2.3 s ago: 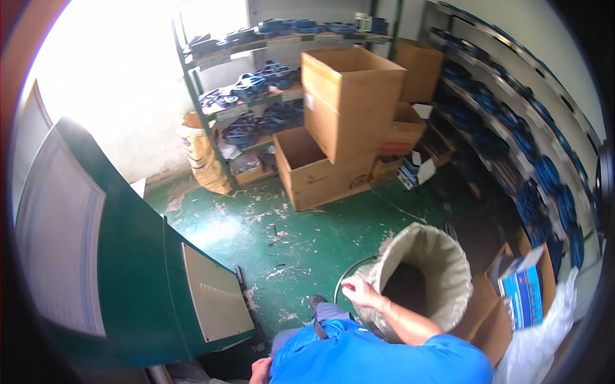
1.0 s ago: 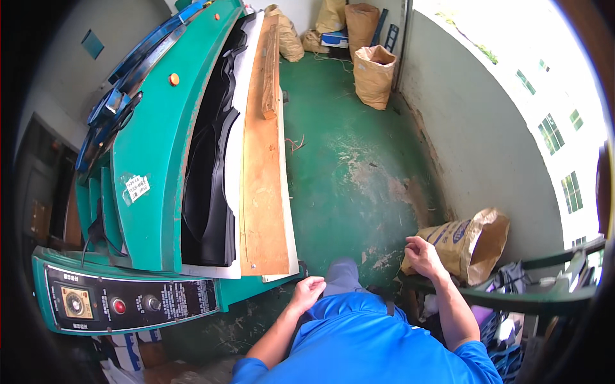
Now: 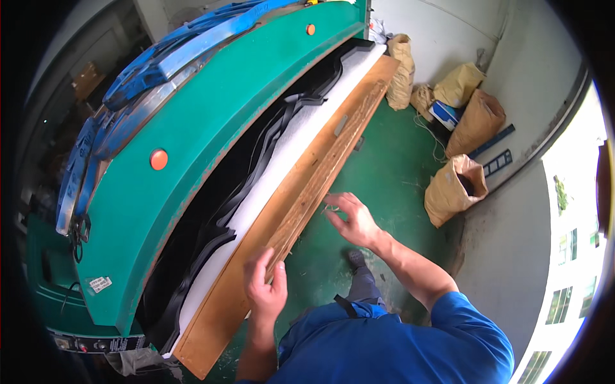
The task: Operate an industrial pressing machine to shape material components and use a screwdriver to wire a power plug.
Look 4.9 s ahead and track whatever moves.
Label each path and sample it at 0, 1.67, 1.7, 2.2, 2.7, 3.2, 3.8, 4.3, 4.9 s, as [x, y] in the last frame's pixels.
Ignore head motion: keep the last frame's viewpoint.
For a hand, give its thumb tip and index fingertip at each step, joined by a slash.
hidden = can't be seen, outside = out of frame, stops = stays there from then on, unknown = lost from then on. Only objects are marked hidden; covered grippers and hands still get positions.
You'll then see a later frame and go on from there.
small blue metal cutting die: hidden [159, 303] [159, 309] [159, 314] [160, 307] [157, 304] [100, 313] [312, 225] [400, 63]
wooden sliding tray with white cutting board: [293, 197] [334, 231] [335, 232] [381, 193] stops
stack of black material sheets: [226, 182] [254, 187] [252, 189] [279, 157] stops
left hand: [281, 263]/[272, 251] [365, 254]/[352, 256] [367, 254]/[353, 256] [320, 274]/[309, 271] [188, 316]/[187, 318] [159, 312]/[158, 314] [88, 327]/[96, 329] [250, 211]/[245, 253] [416, 83]/[415, 82]
right hand: [329, 214]/[328, 202] [391, 197]/[388, 193] [392, 196]/[390, 193] [353, 196]/[347, 193] [208, 309]/[191, 304] [207, 316]/[192, 307] [194, 320]/[180, 312] [303, 179]/[283, 214] [401, 79]/[388, 77]

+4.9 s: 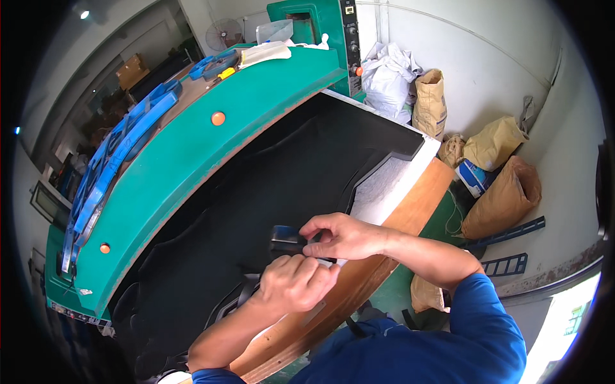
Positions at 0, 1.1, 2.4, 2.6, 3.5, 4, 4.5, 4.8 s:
small blue metal cutting die: [296, 245] [371, 128] [373, 135] [371, 139] stops
left hand: [328, 267]/[314, 277] [371, 165]/[355, 147] [370, 167]/[356, 150] [368, 168]/[355, 151] [370, 167]/[357, 152] [370, 164]/[356, 151] [369, 164]/[355, 151] [369, 175]/[352, 159]
right hand: [308, 254]/[297, 239] [376, 137]/[369, 133] [369, 117]/[364, 114] [363, 120]/[359, 118] [374, 111]/[370, 111] [379, 120]/[374, 116] [378, 120]/[373, 117] [381, 125]/[376, 121]

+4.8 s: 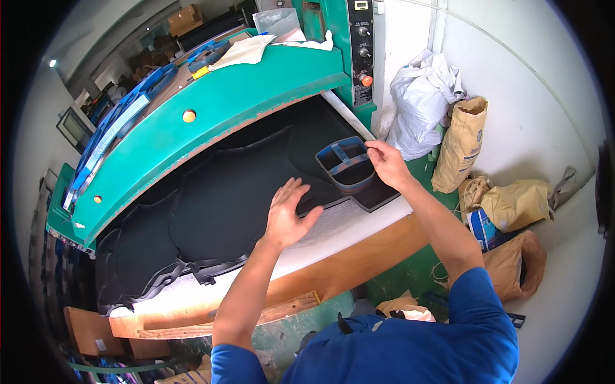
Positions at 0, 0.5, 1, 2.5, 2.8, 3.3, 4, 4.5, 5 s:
small blue metal cutting die: [347, 164] [359, 153] stops
wooden sliding tray with white cutting board: [272, 290] [240, 294] [242, 291] [215, 205] [215, 205] [215, 205] [204, 204] [203, 199] [210, 200]
stack of black material sheets: [209, 206] [209, 206] [209, 206] [209, 206] [209, 206] [209, 206] [209, 206] [206, 163] [206, 161]
left hand: [317, 211]/[306, 187] [190, 320]/[186, 314] [180, 312]/[181, 311] [142, 206]/[143, 209] [106, 192]/[106, 191] [126, 204]/[127, 207] [172, 215]/[173, 217] [180, 213]/[180, 218] [184, 215]/[184, 217]
right hand: [369, 154]/[366, 148] [285, 294]/[284, 293] [287, 279]/[286, 280] [219, 130]/[220, 129] [202, 115]/[206, 113] [226, 173]/[228, 175] [216, 184]/[221, 186] [221, 191]/[226, 193] [224, 199]/[231, 196]

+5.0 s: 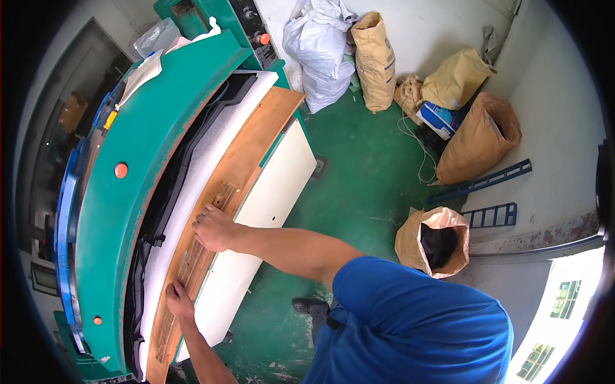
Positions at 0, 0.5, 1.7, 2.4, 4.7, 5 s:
small blue metal cutting die: [265, 118] [265, 118] [253, 107] [257, 99] [225, 101] [222, 96]
wooden sliding tray with white cutting board: [187, 250] [219, 277] [237, 296] stops
stack of black material sheets: [159, 216] [171, 215] [178, 229] stops
left hand: [175, 282]/[177, 284] [211, 314]/[211, 314] [277, 130]/[243, 115] [278, 132]/[236, 123] [248, 139]/[227, 135] [229, 303]/[218, 299]
right hand: [199, 236]/[203, 230] [237, 269]/[240, 260] [276, 105]/[269, 104] [274, 105]/[261, 98] [236, 96]/[244, 91] [288, 211]/[285, 208]

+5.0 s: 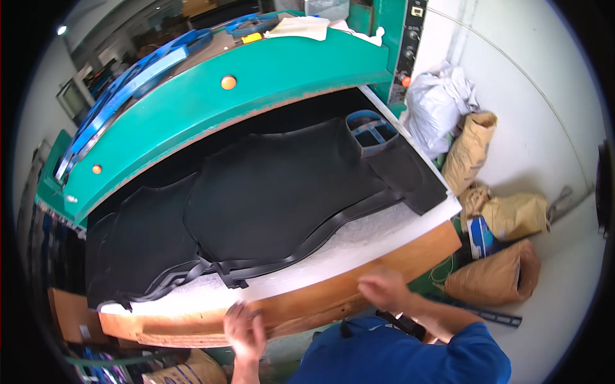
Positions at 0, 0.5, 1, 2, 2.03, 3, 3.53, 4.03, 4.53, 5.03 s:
small blue metal cutting die: [371, 132] [371, 132] [371, 132] [371, 132] [371, 132] [371, 132] [371, 132] [371, 132] [371, 132] [373, 171]
wooden sliding tray with white cutting board: [264, 309] [255, 313] [253, 304] [204, 321] [204, 321] [218, 300] [239, 285] [258, 303] [287, 344] [247, 375]
stack of black material sheets: [235, 202] [235, 202] [211, 216] [159, 270] [159, 270] [159, 270] [204, 232] [217, 242] [243, 264] [243, 264]
left hand: [259, 317]/[250, 308] [221, 332]/[221, 329] [231, 327]/[233, 328] [90, 249]/[92, 252] [92, 239]/[92, 241] [256, 323]/[244, 312] [246, 305]/[238, 307] [263, 324]/[254, 323] [296, 371]/[287, 370] [407, 272]/[400, 251]
right hand: [364, 280]/[364, 277] [350, 296]/[351, 299] [349, 275]/[352, 278] [249, 143]/[254, 135] [260, 140]/[265, 129] [292, 283]/[298, 282] [296, 286]/[302, 283] [313, 309]/[317, 300] [354, 352]/[348, 343] [394, 190]/[386, 179]

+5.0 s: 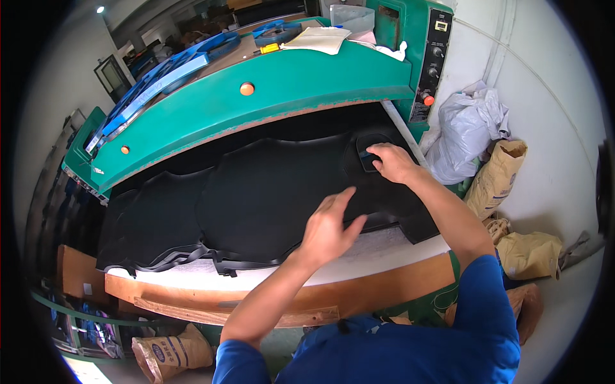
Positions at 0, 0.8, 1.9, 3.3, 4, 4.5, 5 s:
small blue metal cutting die: [375, 156] [377, 146] [293, 118] hidden hidden hidden hidden
stack of black material sheets: [240, 197] [240, 197] [240, 197] [240, 197] [240, 197] [240, 197] [139, 227]
left hand: [360, 218]/[353, 189] [373, 181]/[347, 158] [299, 155]/[285, 151] [183, 279]/[175, 271] [132, 279]/[133, 281] [99, 270]/[105, 271] [100, 254]/[102, 257]
right hand: [377, 160]/[371, 150] [368, 152]/[358, 146] [329, 147]/[325, 119] [269, 74]/[270, 64] [278, 203]/[272, 194] [191, 228]/[184, 221] [126, 248]/[121, 243]

